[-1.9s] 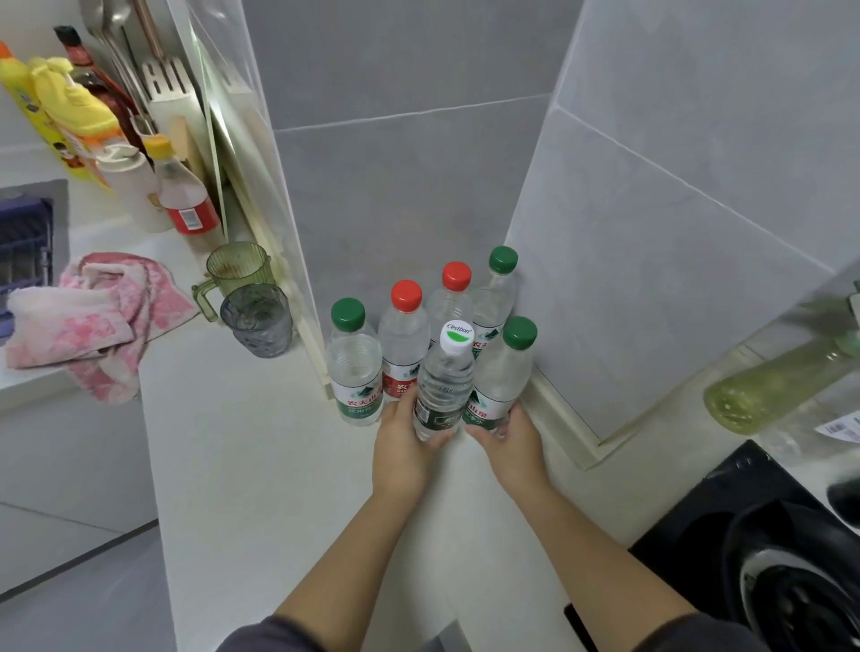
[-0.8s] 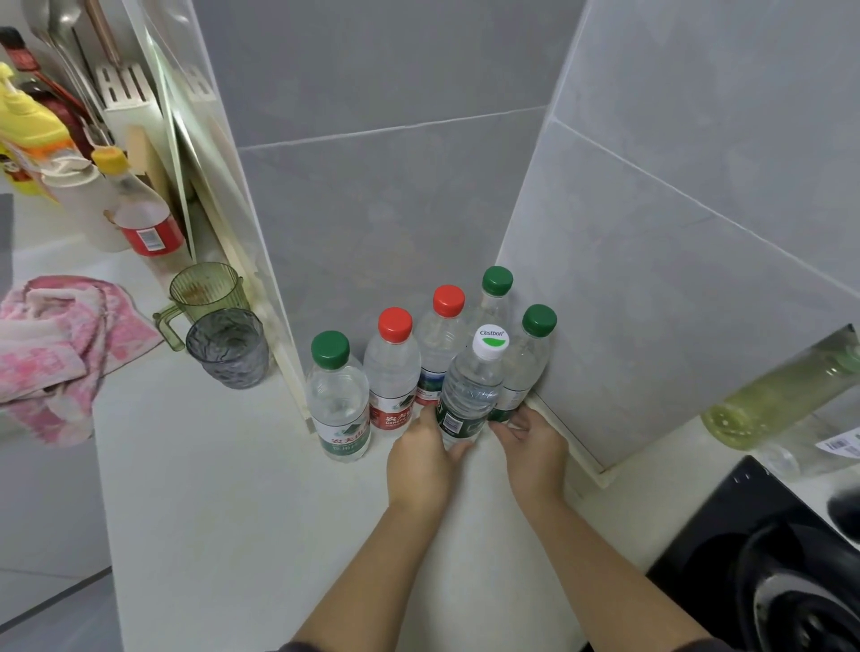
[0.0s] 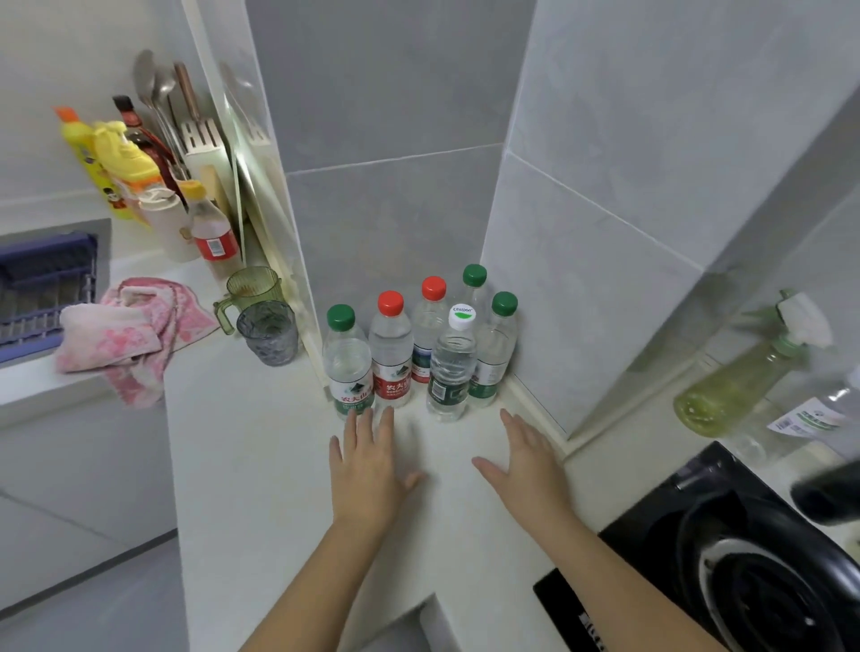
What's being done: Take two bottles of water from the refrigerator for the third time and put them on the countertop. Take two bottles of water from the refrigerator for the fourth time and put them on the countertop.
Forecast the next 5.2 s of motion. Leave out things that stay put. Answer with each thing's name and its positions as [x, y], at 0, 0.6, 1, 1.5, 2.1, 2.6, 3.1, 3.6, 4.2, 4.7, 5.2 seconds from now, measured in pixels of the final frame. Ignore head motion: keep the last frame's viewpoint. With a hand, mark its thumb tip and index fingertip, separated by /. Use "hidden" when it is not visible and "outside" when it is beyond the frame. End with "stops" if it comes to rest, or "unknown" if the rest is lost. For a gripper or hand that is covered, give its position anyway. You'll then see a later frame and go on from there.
left hand: [424, 463]/[383, 401] outside unknown
right hand: [476, 453]/[506, 406] outside/[400, 561] outside unknown

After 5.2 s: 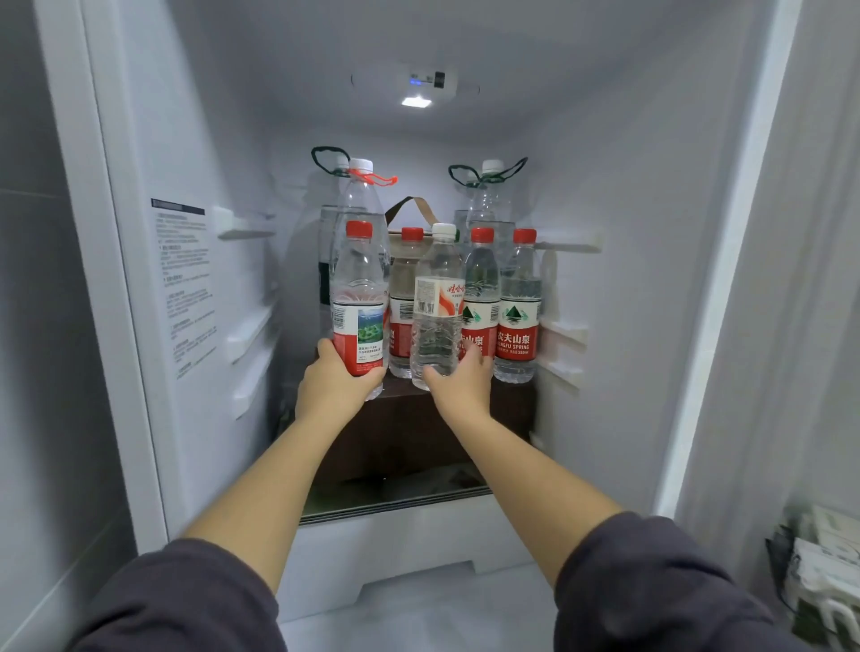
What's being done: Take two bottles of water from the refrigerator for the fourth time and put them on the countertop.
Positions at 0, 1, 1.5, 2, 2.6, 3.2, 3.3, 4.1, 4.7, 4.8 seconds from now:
red-capped water bottle with landscape label: [359, 307] [365, 321] [386, 502] [380, 565] [380, 555] [380, 581] [379, 589] [380, 587] [393, 604] [410, 616]
small white-capped Wahaha water bottle: [438, 308] [443, 320] [473, 490] [470, 546] [466, 538] [480, 563] [483, 567] [485, 566] [520, 606] [550, 615]
left hand: [384, 366]/[340, 348] [397, 357]/[357, 331] [418, 547]/[383, 520] [415, 612]/[379, 582] [403, 587]/[372, 554] [410, 628]/[383, 575] [410, 637]/[383, 580] outside/[382, 603] outside/[391, 615] outside/[407, 625]
right hand: [423, 365]/[463, 339] [410, 355]/[446, 324] [435, 534]/[469, 494] [437, 585]/[472, 547] [445, 562]/[472, 525] [450, 597]/[466, 544] [451, 603]/[466, 548] [444, 617]/[474, 556] outside/[507, 593] outside/[527, 607]

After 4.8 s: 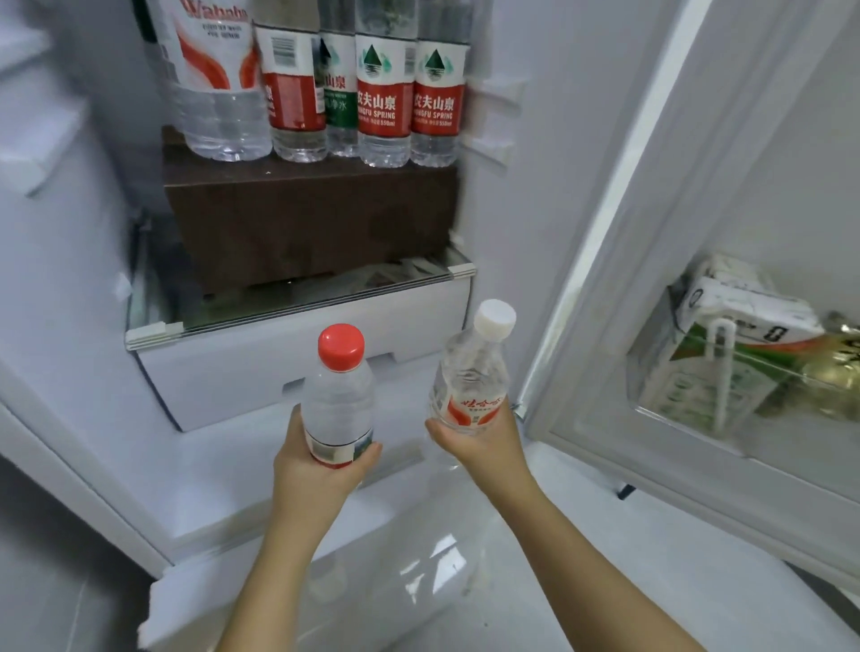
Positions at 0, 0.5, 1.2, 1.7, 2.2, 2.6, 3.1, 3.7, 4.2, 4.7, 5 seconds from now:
red-capped water bottle with landscape label: [339, 401] [532, 501] outside outside outside outside hidden hidden outside outside outside
small white-capped Wahaha water bottle: [472, 380] [677, 528] outside hidden hidden hidden hidden hidden hidden hidden hidden
left hand: [375, 449]/[338, 409] [563, 569]/[508, 494] outside outside outside outside unknown
right hand: [423, 424]/[449, 380] [596, 569]/[620, 498] outside unknown

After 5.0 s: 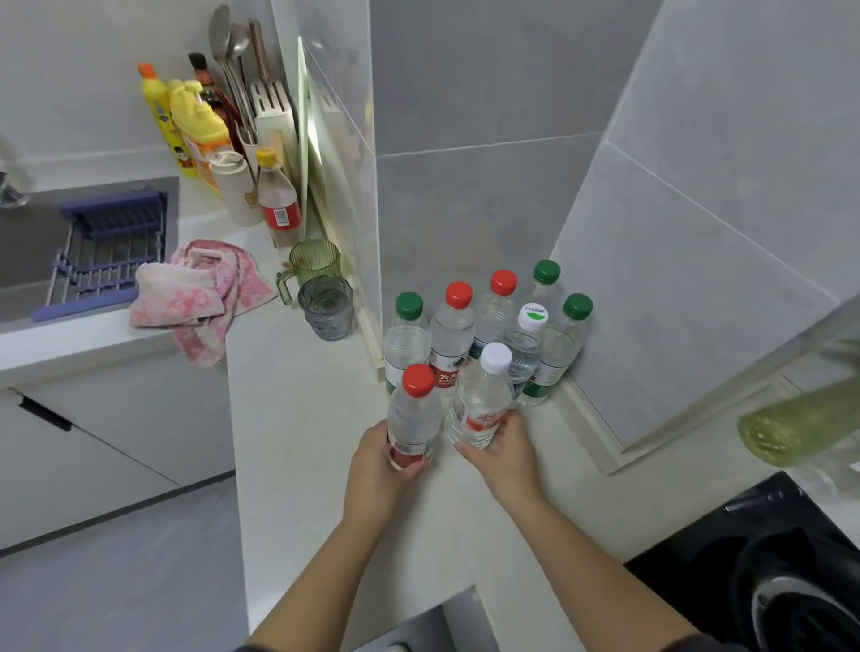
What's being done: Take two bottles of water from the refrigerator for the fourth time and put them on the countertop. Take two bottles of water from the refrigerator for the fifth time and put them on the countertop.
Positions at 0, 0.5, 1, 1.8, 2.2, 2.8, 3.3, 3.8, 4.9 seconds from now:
red-capped water bottle with landscape label: [414, 419] [426, 389] [427, 391] [429, 386] [429, 386] [429, 386] hidden hidden hidden
small white-capped Wahaha water bottle: [481, 398] [475, 370] [476, 372] [475, 372] [475, 372] [475, 372] hidden hidden hidden
left hand: [429, 462]/[410, 435] [442, 426]/[414, 389] [439, 430]/[394, 366] [403, 520]/[346, 442] outside unknown
right hand: [454, 444]/[482, 416] [457, 423]/[486, 413] [453, 425]/[485, 417] [464, 500]/[484, 448] outside/[389, 558] outside unknown

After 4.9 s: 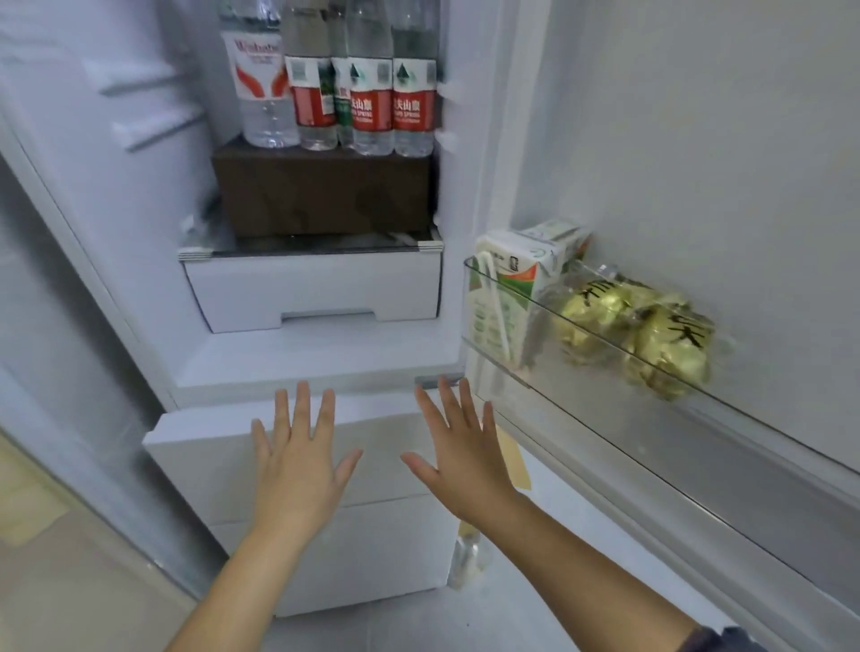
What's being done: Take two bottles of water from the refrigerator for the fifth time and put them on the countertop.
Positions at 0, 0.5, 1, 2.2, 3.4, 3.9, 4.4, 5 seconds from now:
red-capped Nongfu Spring water bottle: [370, 70] [370, 70] [370, 70] [370, 70] [309, 113] [299, 266] [286, 286] [281, 297]
red-capped Nongfu Spring water bottle: [414, 70] [414, 70] [414, 70] [411, 76] [362, 125] [368, 255] [379, 286] [384, 289]
left hand: [359, 439]/[320, 383] [296, 276]/[273, 226] [329, 201]/[320, 140] [335, 203]/[323, 142] [322, 153]/[302, 134] [315, 299]/[292, 284] [306, 322]/[277, 308] [303, 328]/[281, 300]
right hand: [405, 447]/[422, 383] [332, 283]/[353, 234] [358, 211]/[359, 152] [384, 114]/[419, 113] [337, 170]/[358, 156] [343, 295]/[373, 273] [358, 322]/[387, 301] [356, 313]/[380, 287]

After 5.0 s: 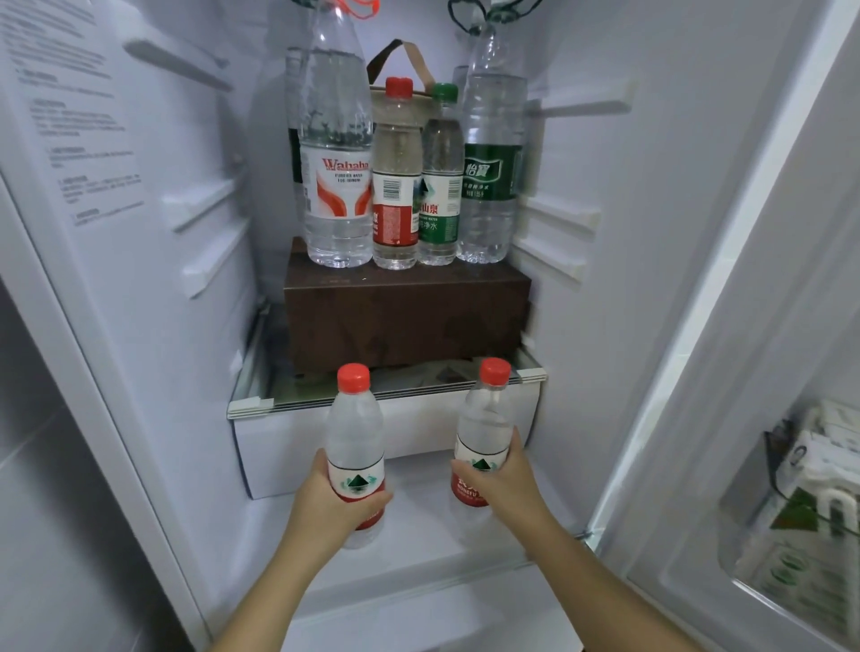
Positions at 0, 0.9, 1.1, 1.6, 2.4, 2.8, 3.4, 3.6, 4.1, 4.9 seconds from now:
red-capped Nongfu Spring water bottle: [355, 452] [354, 463] [359, 471] [370, 472] outside hidden hidden hidden hidden hidden
red-capped Nongfu Spring water bottle: [484, 433] [486, 439] [489, 448] [491, 454] outside hidden hidden hidden hidden hidden
left hand: [387, 494]/[352, 453] [382, 500]/[361, 462] [389, 518]/[364, 469] [395, 515]/[376, 475] outside unknown
right hand: [452, 466]/[479, 430] [452, 472]/[472, 435] [452, 487]/[473, 444] [452, 488]/[478, 449] outside unknown

